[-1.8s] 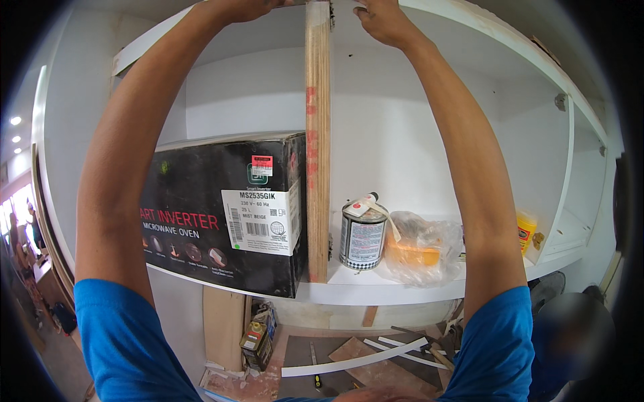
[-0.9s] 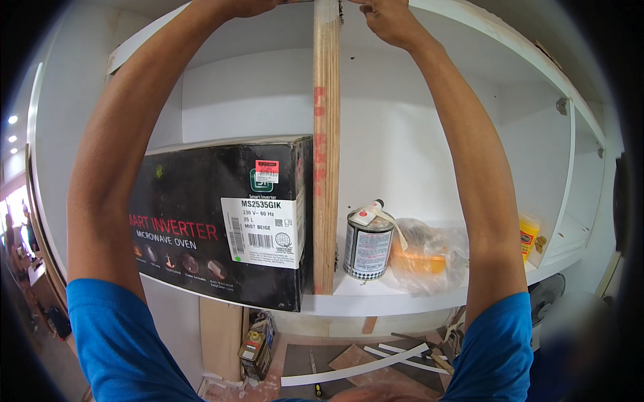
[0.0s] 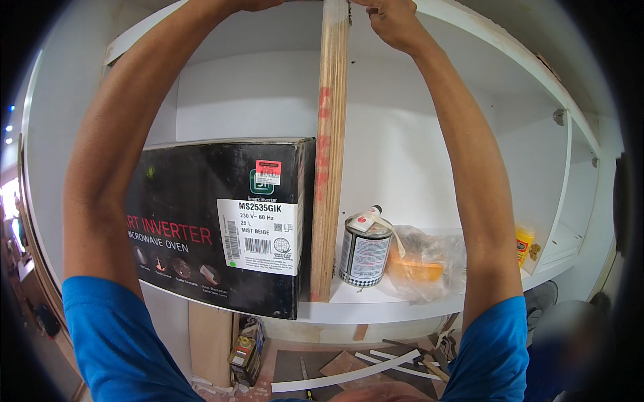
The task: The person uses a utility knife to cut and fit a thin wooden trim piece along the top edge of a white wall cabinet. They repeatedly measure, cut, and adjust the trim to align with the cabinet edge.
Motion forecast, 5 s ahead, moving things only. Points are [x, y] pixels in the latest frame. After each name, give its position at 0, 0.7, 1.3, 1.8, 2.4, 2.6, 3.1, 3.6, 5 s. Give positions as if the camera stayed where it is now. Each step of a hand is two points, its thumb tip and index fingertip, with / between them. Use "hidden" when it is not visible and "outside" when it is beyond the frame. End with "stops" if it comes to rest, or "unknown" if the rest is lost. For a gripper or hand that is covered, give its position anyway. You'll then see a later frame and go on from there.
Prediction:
red and black handled cutting tool: hidden hidden hidden hidden [285, 1] [286, 2] [269, 5] outside outside
left hand: outside outside outside outside outside outside [263, 4]/outside [272, 3]/outside outside
right hand: [374, 3]/outside [377, 7]/outside [374, 9]/outside [360, 4]/outside [343, 2]/outside [342, 3]/outside [360, 3]/outside [343, 24]/outside [304, 53]/[305, 46]

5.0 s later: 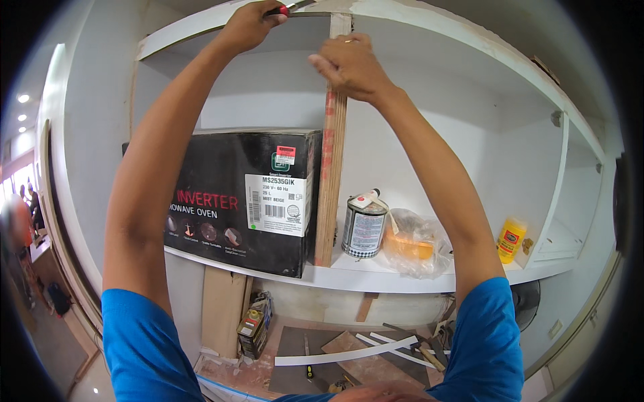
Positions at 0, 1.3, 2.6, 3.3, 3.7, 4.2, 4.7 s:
red and black handled cutting tool: [283, 10] [323, 14] [313, 15] [316, 17] [315, 18] [285, 13] [256, 15]
left hand: [287, 17]/[284, 13] [324, 14]/[321, 10] [328, 12]/[325, 8] [327, 12]/[323, 9] [320, 11]/[320, 8] [292, 7]/[291, 4] [262, 22]/[263, 16]
right hand: [322, 64]/[323, 58] [387, 27]/[361, 11] unknown

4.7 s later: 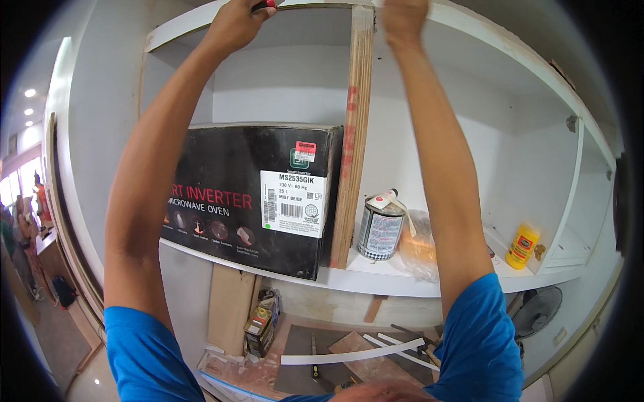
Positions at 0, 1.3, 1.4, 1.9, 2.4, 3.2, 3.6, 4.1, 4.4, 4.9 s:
red and black handled cutting tool: [268, 4] [326, 15] [329, 16] [330, 20] [330, 24] [328, 20] [329, 16] [328, 13] [317, 14] [298, 6]
left hand: [274, 11]/[275, 6] [331, 13]/[317, 23] [334, 15]/[318, 26] [338, 21]/[322, 33] [326, 36]/[334, 16] [318, 25]/[334, 12] [322, 18]/[331, 9] [321, 16]/[330, 7] [308, 19]/[317, 8] [297, 13]/[296, 6]
right hand: outside [373, 29]/[370, 16] [376, 30]/[372, 15] [385, 23]/[383, 8] [343, 47]/[348, 23] [339, 42]/[350, 21] [340, 39]/[352, 18] [340, 37]/[352, 15] [338, 37]/[351, 11] [351, 34]/[357, 14]

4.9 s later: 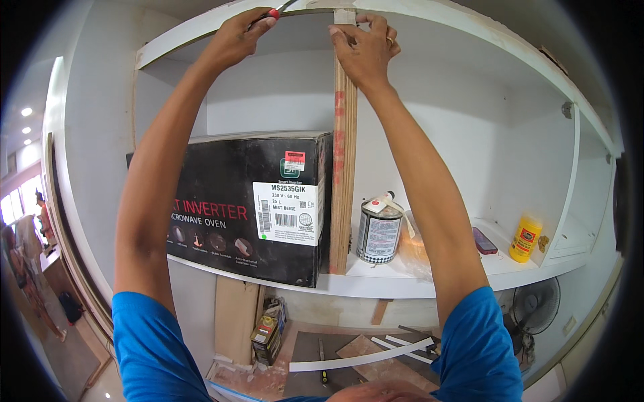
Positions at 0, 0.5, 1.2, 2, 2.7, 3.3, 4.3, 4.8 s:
red and black handled cutting tool: [273, 14] [297, 3] [296, 5] [261, 4] [301, 2] [302, 4] [298, 6] [267, 9]
left hand: [273, 22]/[272, 15] [293, 9]/[292, 4] [299, 8]/[296, 5] [263, 12]/[263, 2] [298, 9]/[298, 2] [301, 8]/[299, 3] [301, 10]/[290, 4] [265, 17]/[260, 10]
right hand: [328, 37]/[333, 16] [304, 43]/[311, 2] [306, 43]/[319, 1] [317, 38]/[329, 3] [309, 48]/[316, 5] [306, 47]/[319, 6] [305, 49]/[315, 4] [320, 40]/[330, 12]

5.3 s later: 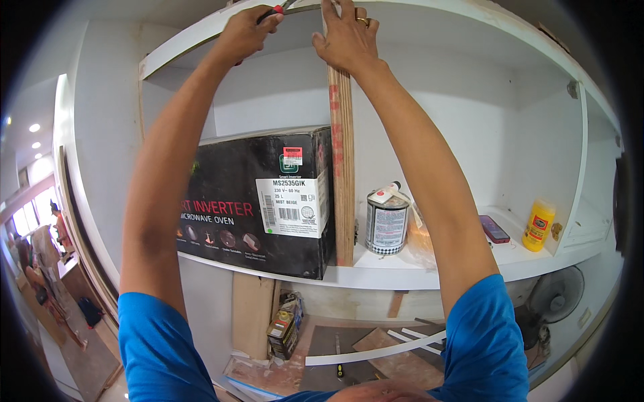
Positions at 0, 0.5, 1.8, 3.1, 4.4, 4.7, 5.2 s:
left hand: [284, 19]/[277, 18] [284, 12]/[284, 10] [276, 18]/[279, 8] [286, 9]/[284, 6] [283, 10]/[283, 4] [283, 15]/[285, 9] [286, 19]/[288, 13]
right hand: [325, 33]/[330, 0] [303, 44]/[299, 7] [300, 47]/[297, 9] [301, 45]/[302, 5] [302, 46]/[301, 6] [303, 50]/[301, 10] [302, 47]/[301, 12]

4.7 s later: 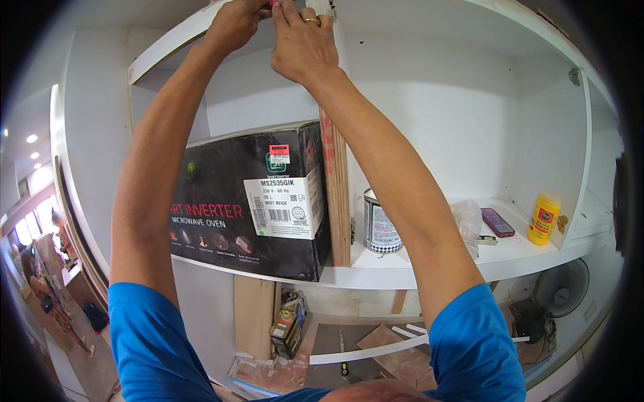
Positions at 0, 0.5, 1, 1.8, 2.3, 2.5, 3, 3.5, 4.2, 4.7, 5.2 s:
red and black handled cutting tool: [273, 3] [271, 8] [283, 8] [242, 47] [309, 210] [344, 289] [513, 255] [504, 240] [495, 247] stops
left hand: [266, 9]/[268, 3] [269, 13]/[271, 6] [276, 16]/[280, 5] [247, 52]/[244, 46] unknown
right hand: [287, 43]/[284, 2] [287, 41]/[283, 4] [288, 44]/[286, 13] [320, 72]/[321, 54] [488, 197]/[489, 189] [497, 284]/[494, 278] [420, 364]/[419, 359] [444, 375]/[443, 369] [422, 369]/[421, 364] [417, 354]/[412, 352] [460, 130]/[454, 122]

